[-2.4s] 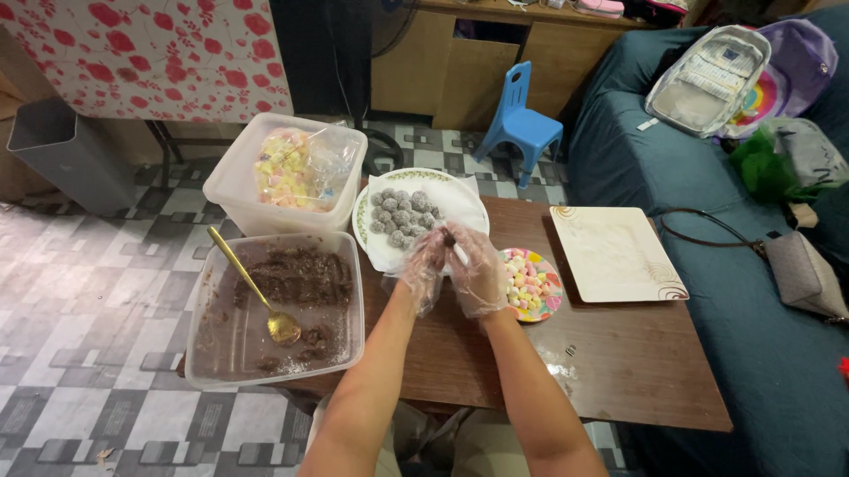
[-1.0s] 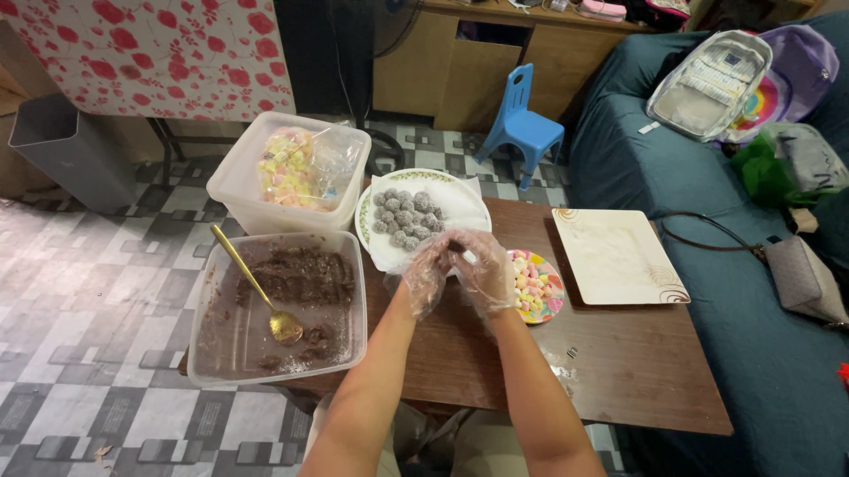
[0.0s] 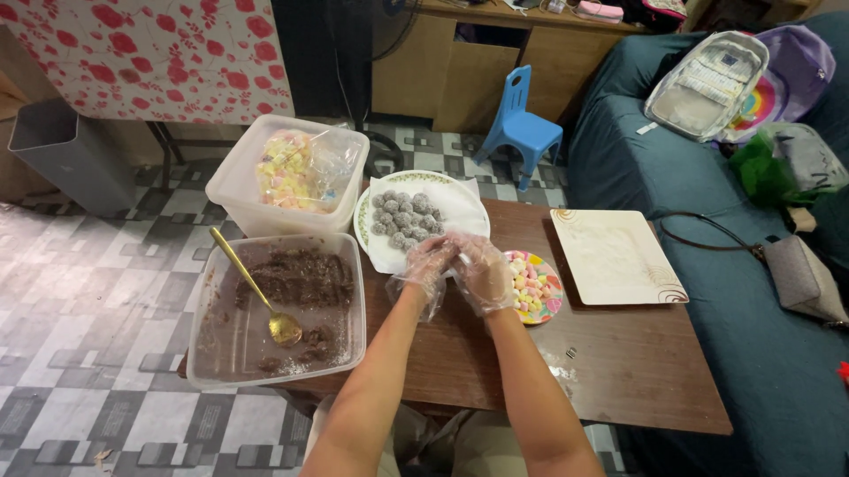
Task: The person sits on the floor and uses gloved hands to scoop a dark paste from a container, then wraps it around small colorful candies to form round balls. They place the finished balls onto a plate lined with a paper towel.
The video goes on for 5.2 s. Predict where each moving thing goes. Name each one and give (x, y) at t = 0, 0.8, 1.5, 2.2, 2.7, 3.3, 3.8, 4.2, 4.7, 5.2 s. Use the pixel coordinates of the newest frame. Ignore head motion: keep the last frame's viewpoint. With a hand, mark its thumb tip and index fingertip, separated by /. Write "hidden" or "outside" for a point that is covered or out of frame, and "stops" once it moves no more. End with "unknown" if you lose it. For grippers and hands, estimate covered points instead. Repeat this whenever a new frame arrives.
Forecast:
dark chocolate paste ball: (456, 248) (454, 249) (460, 234) (469, 236) (458, 243) (455, 249) (458, 251) (466, 234) (471, 237) (461, 242)
left hand: (464, 241)/(454, 236) (443, 236)/(446, 237) (425, 230)/(448, 228) (421, 230)/(446, 229) (449, 237)/(460, 229) (454, 229)/(448, 245) (464, 240)/(458, 240) (426, 232)/(449, 228) (426, 232)/(449, 228) (451, 235)/(459, 229)
right hand: (446, 254)/(446, 226) (446, 261)/(446, 235) (458, 239)/(460, 222) (479, 232)/(473, 219) (447, 252)/(448, 221) (446, 257)/(446, 235) (452, 255)/(457, 242) (470, 234)/(471, 220) (470, 239)/(474, 217) (449, 255)/(455, 222)

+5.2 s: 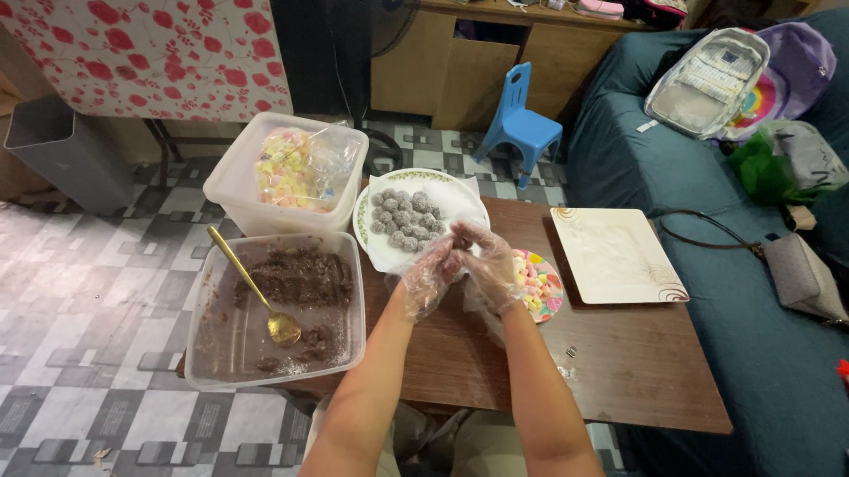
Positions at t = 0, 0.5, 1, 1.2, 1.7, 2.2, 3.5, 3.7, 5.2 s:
dark chocolate paste ball: (460, 241) (456, 244) (454, 246) (450, 246) (454, 247) (452, 250) (476, 240) (479, 240) (470, 238)
left hand: (450, 234)/(458, 228) (448, 233)/(451, 231) (451, 237)/(447, 243) (448, 239)/(443, 239) (451, 235)/(452, 237) (449, 239)/(447, 235) (419, 230)/(444, 229) stops
right hand: (448, 254)/(455, 220) (450, 255)/(456, 232) (453, 256)/(452, 231) (453, 255)/(451, 233) (449, 252)/(442, 228) (443, 261)/(438, 240) (470, 234)/(468, 227) (474, 230)/(467, 225) (503, 242)/(469, 213)

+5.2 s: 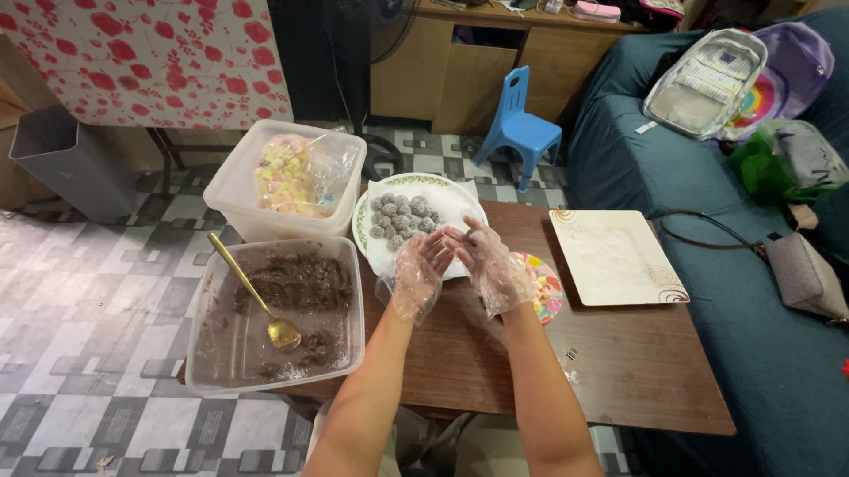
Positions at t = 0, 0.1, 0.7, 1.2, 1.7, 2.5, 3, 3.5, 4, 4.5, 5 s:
dark chocolate paste ball: (470, 240) (475, 242) (467, 241) (468, 246) (462, 244) (455, 250) (453, 252) (454, 249) (451, 248) (455, 249) (453, 256)
left hand: (418, 231)/(442, 229) (417, 232)/(442, 230) (418, 232)/(442, 229) (419, 232)/(444, 229) (429, 234)/(450, 229) (449, 239)/(460, 236) (453, 233)/(458, 237) (450, 239)/(451, 233) (449, 242)/(449, 236) (452, 247)/(457, 238) (448, 247)/(449, 247)
right hand: (503, 243)/(468, 215) (493, 237)/(464, 224) (465, 238)/(459, 222) (447, 258)/(460, 234) (444, 253)/(458, 219) (445, 257)/(448, 233) (440, 258)/(442, 236) (446, 260)/(446, 228) (438, 265)/(444, 230) (486, 251)/(496, 225) (447, 262)/(445, 248)

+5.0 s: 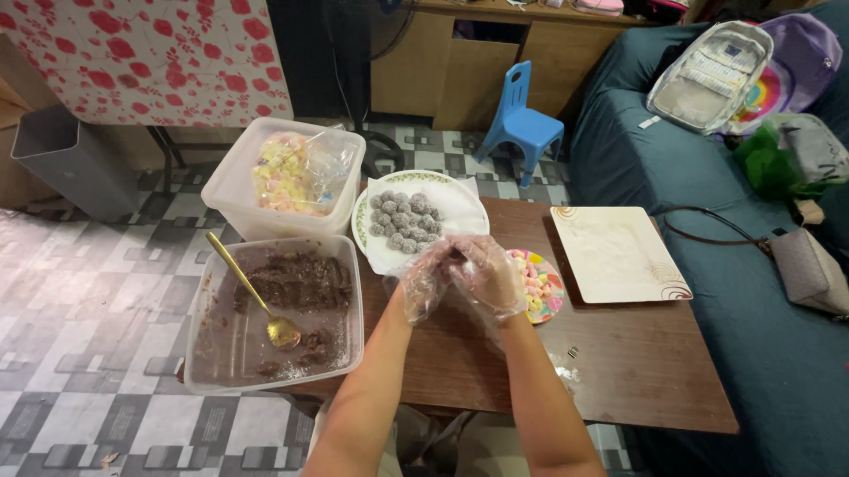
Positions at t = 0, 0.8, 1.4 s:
left hand: (450, 245)/(451, 245) (458, 241)/(470, 239) (448, 237)/(470, 243)

